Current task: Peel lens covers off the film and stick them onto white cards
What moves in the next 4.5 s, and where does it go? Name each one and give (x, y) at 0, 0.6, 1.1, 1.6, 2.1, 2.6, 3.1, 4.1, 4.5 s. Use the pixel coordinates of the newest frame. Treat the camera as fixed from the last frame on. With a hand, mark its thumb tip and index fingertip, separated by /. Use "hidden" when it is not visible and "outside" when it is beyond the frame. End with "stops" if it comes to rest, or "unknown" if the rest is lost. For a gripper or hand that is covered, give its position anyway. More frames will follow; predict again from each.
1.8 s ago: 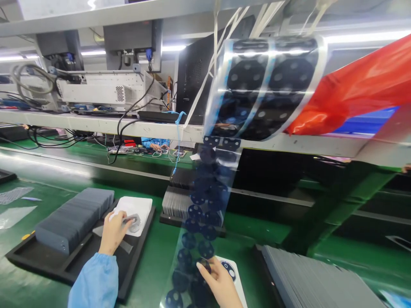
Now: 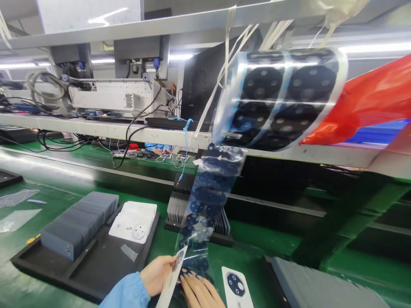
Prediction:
clear film strip of lens covers: (204, 210) (205, 212) (204, 209) (203, 209) (201, 206) (217, 205) stops
white card: (172, 279) (173, 287) (174, 288) (173, 290) (165, 285) (177, 274) (196, 294) (199, 297) (198, 298)
round dark lens cover: hidden hidden hidden hidden outside (200, 274) stops
left hand: (179, 256)/(182, 264) (178, 256)/(186, 266) (179, 255)/(189, 266) (179, 255)/(191, 264) (173, 247)/(180, 255) (177, 245)/(179, 251) (190, 262)/(194, 260) (192, 266)/(195, 259) (195, 268)/(196, 263)
right hand: (193, 290)/(180, 281) (198, 292)/(182, 282) (197, 288)/(183, 279) (198, 290)/(182, 284) outside (203, 270)/(212, 271) (200, 273)/(205, 271) stops

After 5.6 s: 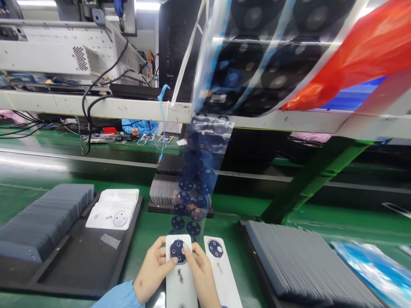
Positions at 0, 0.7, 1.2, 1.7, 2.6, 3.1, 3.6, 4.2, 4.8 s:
clear film strip of lens covers: (198, 184) (198, 184) (191, 214) (190, 212) (194, 186) stops
white card: (180, 275) (226, 265) (223, 273) stops
white card: (109, 217) (108, 219) (107, 219) (125, 225) (181, 271) (186, 273) (187, 274) (187, 276) (185, 279)
round dark lens cover: (179, 252) (224, 247) (220, 253) stops
round dark lens cover: hidden hidden hidden (184, 273) (185, 256) stops
left hand: (181, 256)/(175, 243) (120, 222)/(122, 205) (121, 217)/(116, 211) (122, 214)/(115, 212) (176, 250)/(174, 246) (179, 256)/(178, 248) stops
right hand: (185, 247)/(183, 254) (226, 239)/(226, 240) outside/(175, 256) (184, 274)/(179, 269) (183, 250)/(189, 259) (182, 250)/(190, 263) (183, 251)/(189, 262) (184, 249)/(189, 261) (180, 252)/(190, 254)

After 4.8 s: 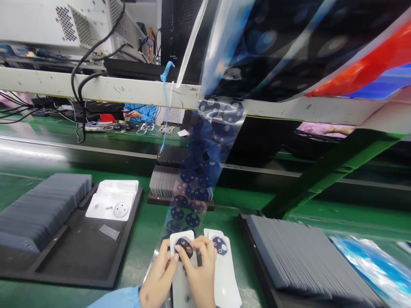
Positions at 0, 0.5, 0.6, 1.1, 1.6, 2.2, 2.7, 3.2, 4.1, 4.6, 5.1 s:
clear film strip of lens covers: (198, 178) (198, 178) (198, 178) (198, 178) (198, 178) (193, 202) (191, 203) (192, 202) hidden hidden (185, 196)
white card: (184, 272) (183, 277) (184, 279) (177, 269) (223, 259) (225, 268) stops
white card: (109, 208) (109, 208) (109, 208) (109, 208) (107, 209) (103, 214) (110, 221) (114, 233) (191, 182) (178, 203) (153, 231)
round dark lens cover: (184, 248) (183, 253) (182, 254) (176, 246) (220, 240) stops
left hand: (181, 252)/(179, 243) (186, 257)/(176, 250) (186, 258)/(173, 249) (172, 239)/(170, 243) (115, 214)/(118, 198) (123, 208)/(116, 205) (114, 208)/(107, 205) (105, 208)/(109, 203) (202, 152)/(202, 155) (195, 179)/(186, 184) (158, 194)/(165, 192)
right hand: (180, 246)/(190, 247) (188, 243)/(187, 237) (187, 244)/(185, 232) (183, 249)/(182, 234) (224, 240)/(234, 230) (166, 251)/(169, 227) (162, 262)/(168, 232) (157, 275)/(162, 246) unknown

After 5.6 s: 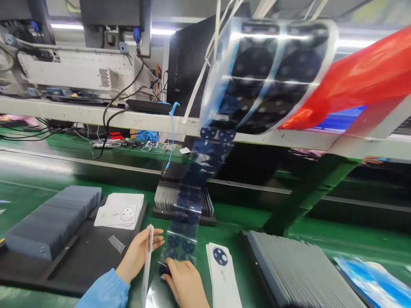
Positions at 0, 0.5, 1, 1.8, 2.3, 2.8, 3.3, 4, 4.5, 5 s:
clear film strip of lens covers: (186, 210) (181, 206) (181, 205) (185, 209) (190, 200) stops
white card: (148, 264) (151, 274) (152, 278) (151, 280) (175, 285) (178, 283) (180, 286) stops
round dark lens cover: (165, 267) (167, 280) (168, 285) (171, 300) (179, 265) (182, 257) (182, 260) stops
left hand: (152, 228)/(158, 233) (162, 238)/(165, 247) (164, 240)/(169, 248) (161, 238)/(166, 244) (172, 248)/(174, 249) (174, 256)/(176, 245) (179, 260)/(179, 248) (178, 264)/(179, 248) (179, 265)/(180, 247) (180, 256)/(180, 251)
right hand: (167, 277)/(167, 265) (166, 286)/(166, 279) (165, 284)/(159, 275) outside/(164, 305) (179, 258)/(185, 262) (184, 257)/(192, 262) (184, 256)/(191, 264) (184, 258)/(191, 265) stops

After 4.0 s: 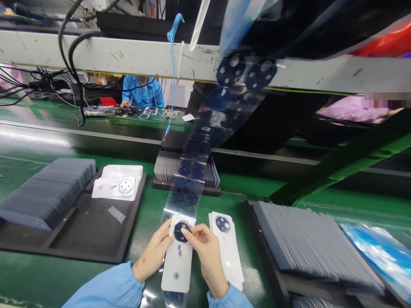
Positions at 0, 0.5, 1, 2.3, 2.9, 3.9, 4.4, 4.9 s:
clear film strip of lens covers: (191, 171) (191, 171) (191, 171) (191, 171) (188, 184) (194, 169) stops
white card: (179, 253) (179, 254) (178, 255) (220, 241) (226, 251) stops
white card: (114, 187) (114, 187) (114, 187) (113, 189) (115, 186) (165, 262) (180, 258) (180, 260)
round dark lens cover: (182, 231) (182, 231) (181, 231) (216, 218) (221, 228) stops
round dark lens cover: hidden hidden hidden hidden hidden (213, 300) (179, 236) (180, 238)
left hand: (178, 236)/(179, 219) (179, 236)/(180, 218) (180, 230)/(180, 222) (127, 194)/(125, 180) (130, 191)/(117, 175) (176, 238)/(171, 242) (178, 239)/(176, 227) (173, 240)/(168, 217)
right hand: (184, 230)/(192, 235) (183, 229)/(192, 235) (183, 231)/(189, 235) (221, 223)/(220, 212) (165, 298)/(169, 262) (195, 282)/(199, 278) (181, 233)/(186, 237) (181, 234)/(187, 240)

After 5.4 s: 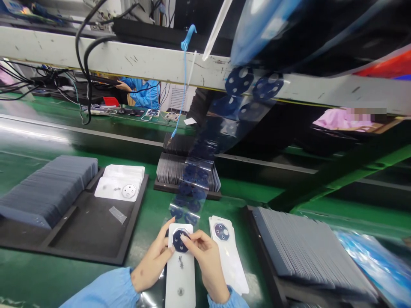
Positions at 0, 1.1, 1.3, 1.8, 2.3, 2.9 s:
left hand: (178, 243)/(172, 219) (177, 244)/(172, 220) (177, 244)/(173, 220) (177, 245)/(173, 220) (174, 234)/(170, 230) (181, 245)/(171, 227)
right hand: (183, 237)/(189, 243) (182, 238)/(188, 243) (182, 238)/(188, 243) (182, 237)/(187, 243) (179, 240)/(183, 236) (186, 235)/(187, 223)

